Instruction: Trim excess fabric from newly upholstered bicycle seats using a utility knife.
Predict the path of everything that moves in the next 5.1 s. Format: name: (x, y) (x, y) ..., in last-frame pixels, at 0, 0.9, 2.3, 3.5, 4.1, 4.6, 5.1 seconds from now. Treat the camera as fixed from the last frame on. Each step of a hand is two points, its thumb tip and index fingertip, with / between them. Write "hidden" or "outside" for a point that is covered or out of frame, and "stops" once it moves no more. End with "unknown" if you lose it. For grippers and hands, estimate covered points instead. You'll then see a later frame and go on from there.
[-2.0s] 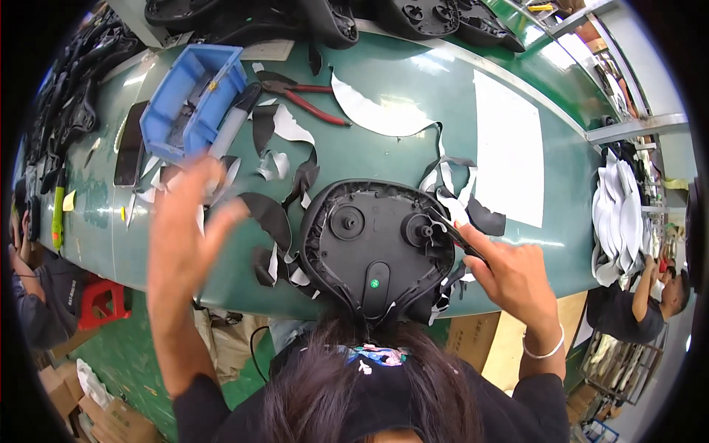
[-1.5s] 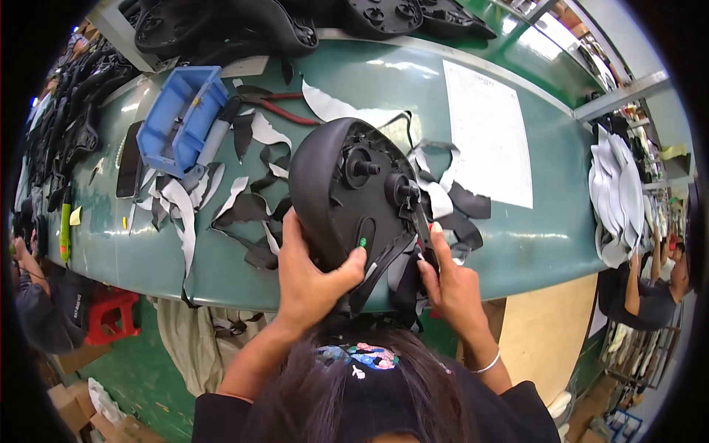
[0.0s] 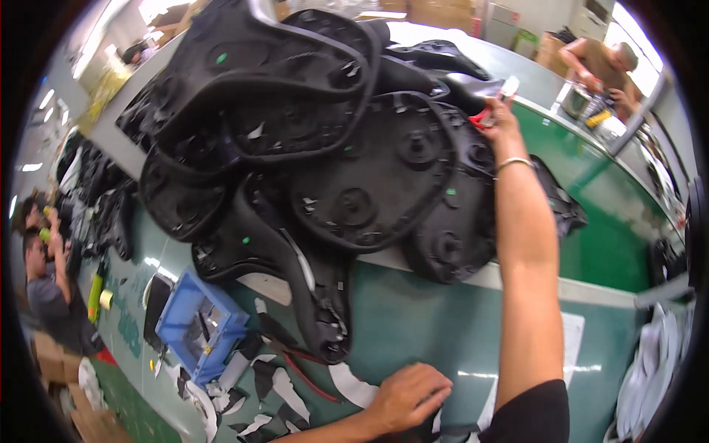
red utility knife: (494, 106) outside outside outside outside outside outside
black bicycle seat: (463, 93) (402, 415) outside stops
black and white fabric strip: hidden hidden outside (356, 411) outside (365, 414) outside
left hand: (444, 392)/(446, 383) (375, 418)/(375, 366) outside outside outside outside/(349, 425) outside
right hand: (480, 95)/(486, 94) outside outside outside outside outside outside

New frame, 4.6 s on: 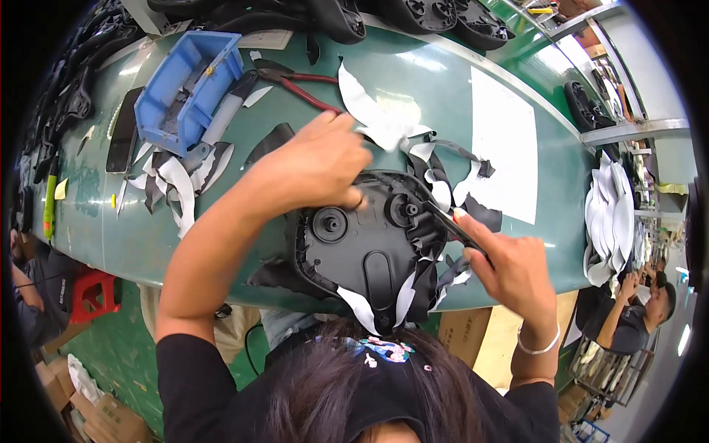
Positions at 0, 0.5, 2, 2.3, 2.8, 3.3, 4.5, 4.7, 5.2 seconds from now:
red utility knife: (455, 229) (452, 277) (484, 260) (400, 260) (485, 249) (536, 60) (430, 199) (424, 212) (413, 282)
black bicycle seat: (368, 244) (368, 244) (368, 244) (344, 214) (356, 217) (491, 36) hidden hidden hidden
black bicycle seat: (482, 25) (482, 25) (482, 25) (482, 25) (482, 25) (482, 25) (322, 220) (316, 208) (317, 225)
black and white fabric strip: (360, 155) (391, 126) (246, 145) (246, 145) hidden hidden hidden hidden hidden
left hand: (366, 192)/(347, 167) outside (372, 276)/(395, 245) (385, 247)/(389, 241) (324, 109)/(315, 88) (364, 155)/(355, 130) (299, 153)/(299, 149) (331, 120)/(320, 122) (293, 157)/(283, 156)
right hand: (473, 254)/(463, 215) (449, 299)/(461, 260) (476, 277)/(496, 241) (431, 277)/(410, 253) (459, 271)/(463, 233) (523, 49)/(515, 50) (417, 233)/(425, 189) (432, 238)/(429, 197) (405, 298)/(424, 256)

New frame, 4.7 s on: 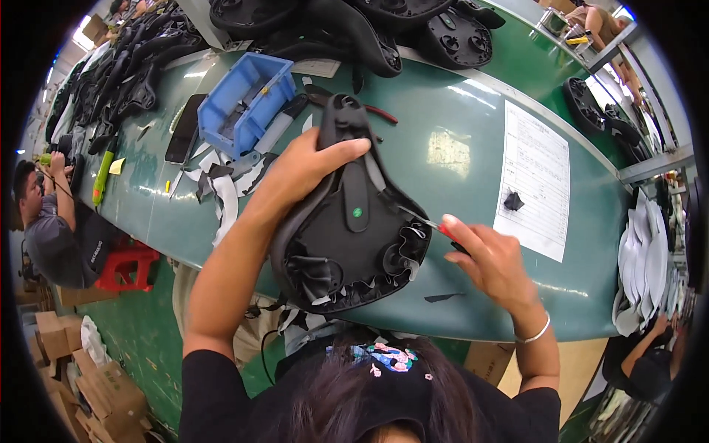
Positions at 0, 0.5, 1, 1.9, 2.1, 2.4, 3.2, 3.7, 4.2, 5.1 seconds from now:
red utility knife: (443, 230) (429, 299) (492, 202) (446, 223) (436, 232) (444, 191) (474, 275) (491, 250) (470, 248) (541, 88)
black bicycle seat: (351, 221) (349, 234) (359, 243) (372, 231) (372, 231) (372, 231) (372, 231) (372, 231) (401, 254) hidden
black bicycle seat: (585, 105) (585, 105) (585, 105) (585, 105) (585, 105) (585, 105) (585, 105) (585, 105) (585, 105) (528, 57)
black and white fabric strip: hidden hidden (440, 217) (365, 132) (369, 122) (324, 217) (444, 177) (400, 185) (362, 125) (381, 87)
left hand: (362, 138)/(357, 142) (329, 166)/(323, 168) (311, 201)/(277, 179) (399, 172)/(396, 150) (383, 130)/(365, 134) (311, 190)/(355, 212) (468, 142)/(465, 152) (386, 129)/(381, 152) (347, 145)/(322, 123) (464, 143)/(459, 143)
right hand: (450, 257)/(447, 215) (419, 314)/(441, 274) (463, 214)/(476, 184) (452, 252)/(455, 212) (443, 261)/(448, 222) (469, 207)/(447, 181) (478, 303)/(482, 267) (486, 273)/(506, 231) (439, 285)/(486, 230) (528, 85)/(531, 86)

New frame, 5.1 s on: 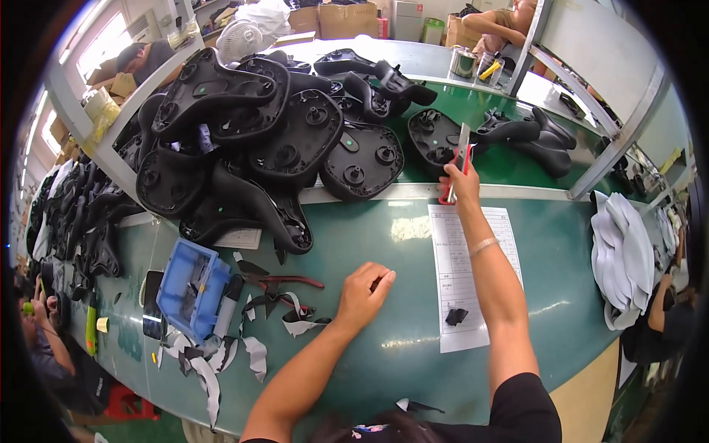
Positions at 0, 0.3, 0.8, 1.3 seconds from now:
red utility knife: (459, 164) (466, 290) (402, 345) (412, 396)
black bicycle seat: (436, 137) (404, 277) (316, 368) (311, 387)
left hand: (389, 276)/(386, 275) (328, 247)/(366, 257) (304, 322)/(311, 304) (288, 355)/(289, 334)
right hand: (445, 168)/(449, 165) (449, 321)/(447, 306) (419, 358)/(403, 337) (412, 408)/(418, 379)

